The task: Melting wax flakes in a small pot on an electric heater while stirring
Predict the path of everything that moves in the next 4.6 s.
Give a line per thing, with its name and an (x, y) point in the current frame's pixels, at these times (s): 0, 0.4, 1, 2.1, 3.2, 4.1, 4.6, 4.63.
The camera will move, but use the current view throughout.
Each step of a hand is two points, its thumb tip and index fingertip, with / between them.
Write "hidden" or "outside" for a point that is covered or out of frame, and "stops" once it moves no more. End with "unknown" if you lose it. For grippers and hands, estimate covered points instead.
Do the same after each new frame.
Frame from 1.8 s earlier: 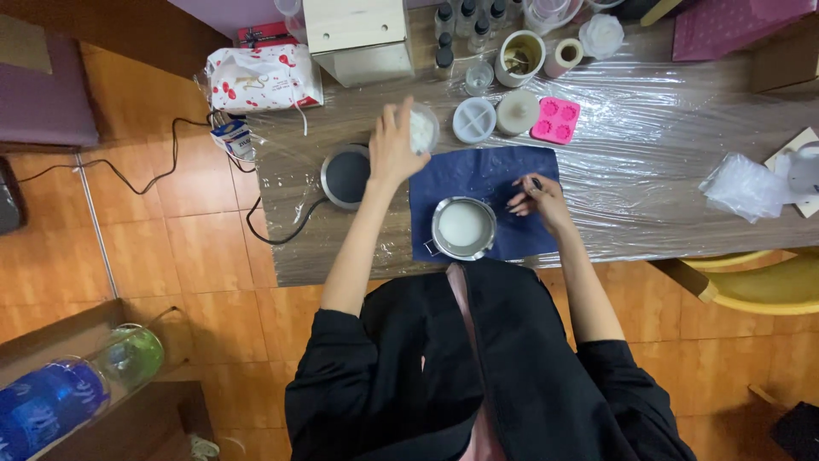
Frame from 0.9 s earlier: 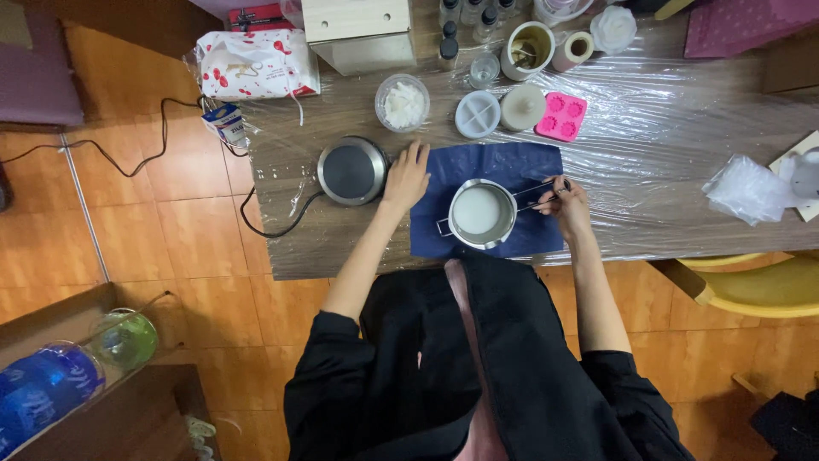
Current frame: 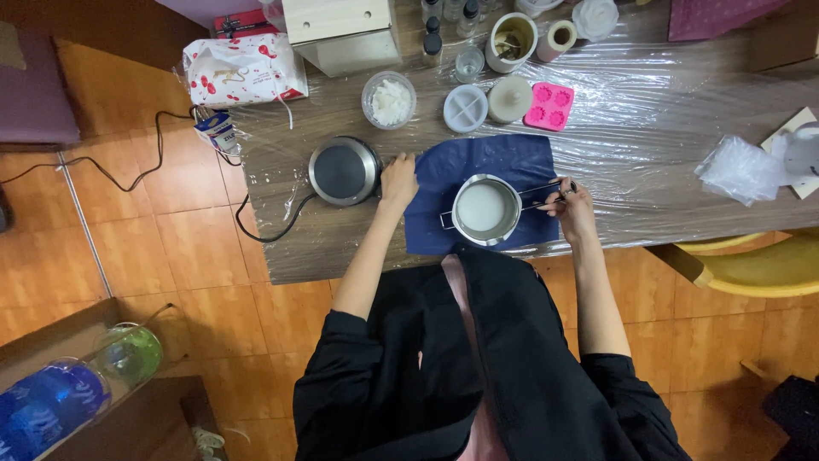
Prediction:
left hand: (413, 178)/(411, 163) (407, 183)/(408, 149) (474, 224)/(467, 200) (486, 230)/(476, 218) (453, 201)/(447, 196) stops
right hand: (565, 175)/(552, 180) (554, 176)/(542, 182) (496, 229)/(490, 209) (481, 223)/(473, 201) (487, 197)/(490, 179) (479, 196)/(490, 184) stops

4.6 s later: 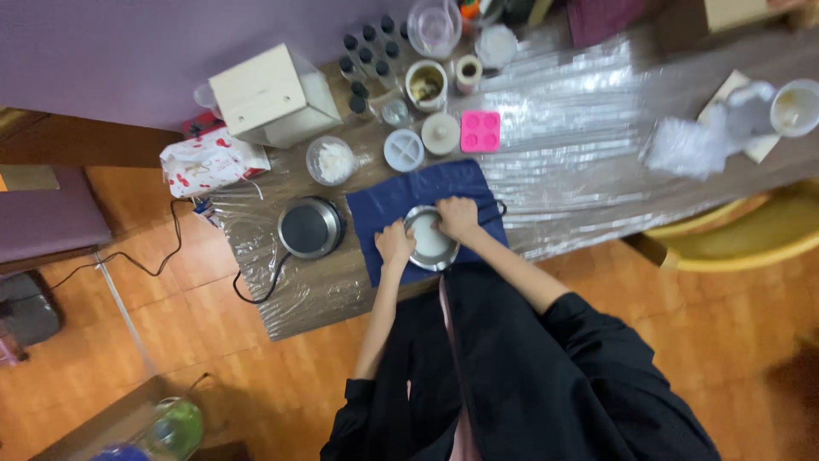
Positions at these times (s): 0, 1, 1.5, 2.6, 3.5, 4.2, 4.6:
thin black paintbrush: hidden hidden hidden hidden outside outside (471, 156)
left hand: (411, 231)/(404, 229) (417, 235)/(406, 230) (416, 234)/(406, 231) (418, 216)/(410, 216) (381, 236)/(387, 245) (391, 233)/(388, 226) (413, 216)/(426, 208)
right hand: (435, 222)/(443, 212) (436, 224)/(437, 210) (439, 220)/(442, 211) (449, 208)/(454, 201) (528, 3)/outside outside (507, 96)/(499, 103)

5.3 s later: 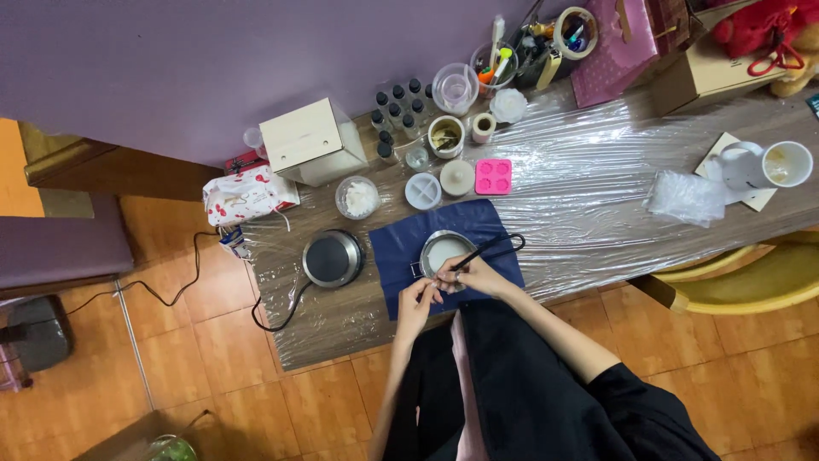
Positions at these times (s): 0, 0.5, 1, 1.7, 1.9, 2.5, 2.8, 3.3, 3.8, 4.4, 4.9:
thin black paintbrush: (471, 257) (465, 259) (459, 263) (435, 274) (434, 276) (446, 274) (441, 271) (444, 272) (444, 276) (447, 269) (484, 252)
left hand: (435, 283)/(443, 292) (428, 282)/(439, 290) (443, 278)/(441, 267) (413, 266)/(422, 264) (424, 271)/(425, 269) (424, 272)/(427, 289) (426, 276)/(423, 272) (418, 274)/(426, 267) (430, 276)/(432, 281) (422, 271)/(425, 275) (420, 276)/(425, 281)
right hand: (438, 277)/(438, 281) (452, 264)/(451, 265) (452, 263)/(452, 266) (431, 273)/(438, 288) (437, 276)/(436, 280) (443, 282)/(440, 274) (447, 274)/(444, 272) (447, 277)/(448, 275) (448, 280)/(448, 277) (447, 273)/(444, 268) (472, 257)/(469, 249)

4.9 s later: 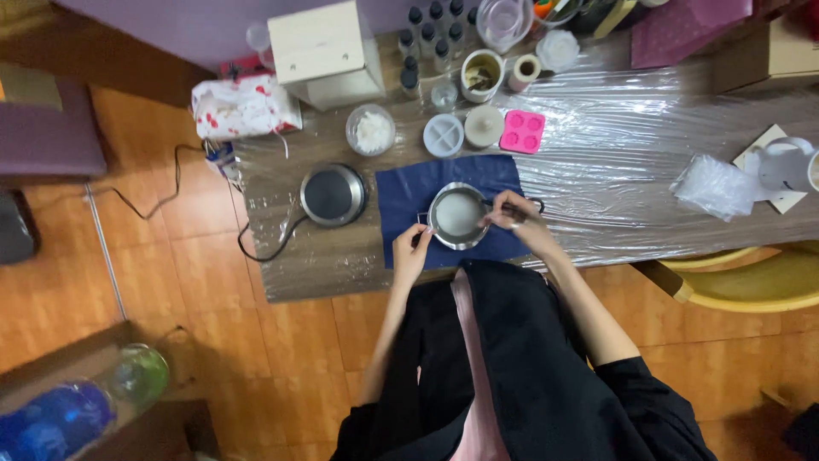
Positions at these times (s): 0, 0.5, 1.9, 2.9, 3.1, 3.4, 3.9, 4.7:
thin black paintbrush: (507, 213) (473, 236) (468, 234) (470, 232) (472, 233) (466, 227) (472, 230) (467, 225)
left hand: (429, 228)/(433, 233) (444, 246)/(441, 240) (437, 237)/(421, 208) stops
right hand: (493, 216)/(489, 208) (455, 235)/(457, 219) (451, 226)/(461, 227) (455, 223)/(461, 225) stops

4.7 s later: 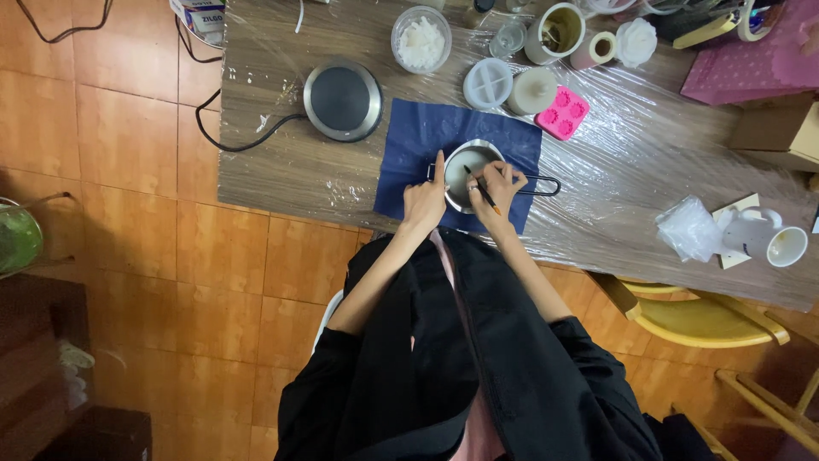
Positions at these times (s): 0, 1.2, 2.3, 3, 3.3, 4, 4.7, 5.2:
thin black paintbrush: (482, 190) (499, 189) (529, 208) (523, 216) (449, 150) (431, 156) stops
left hand: (443, 190)/(440, 152) (442, 191)/(440, 155) (479, 217)/(486, 210) (488, 224)/(493, 217) (426, 186)/(432, 186) (470, 190)/(472, 164) (478, 212)/(486, 174) (477, 216)/(487, 173)
right hand: (472, 179)/(476, 184) (482, 179)/(484, 178) (530, 196)/(516, 204) (518, 203)/(501, 216) (488, 193)/(510, 155) (594, 97)/(591, 97) outside/(753, 4) (719, 110)/(726, 78)

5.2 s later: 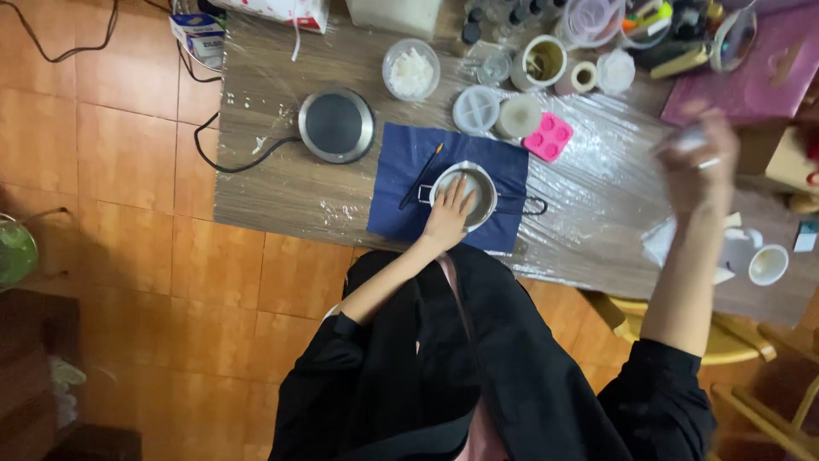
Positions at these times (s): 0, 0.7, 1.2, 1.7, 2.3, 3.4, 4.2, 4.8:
metal spoon: (681, 141) (491, 180) (485, 198) (478, 201) (476, 191) (471, 189) (508, 232) hidden
left hand: (466, 233)/(475, 191) (466, 225)/(472, 196) (446, 208)/(448, 197) (439, 209)/(424, 202) (436, 205)/(429, 210) (434, 201)/(429, 209) (477, 224)/(473, 210) (460, 217)/(458, 222)
right hand: (692, 134)/(697, 105) (504, 215)/(504, 211) (477, 201)/(474, 195) (484, 212)/(479, 207) (476, 201)/(477, 187) (477, 197)/(474, 187) (504, 225)/(507, 226) (591, 148)/(612, 138)

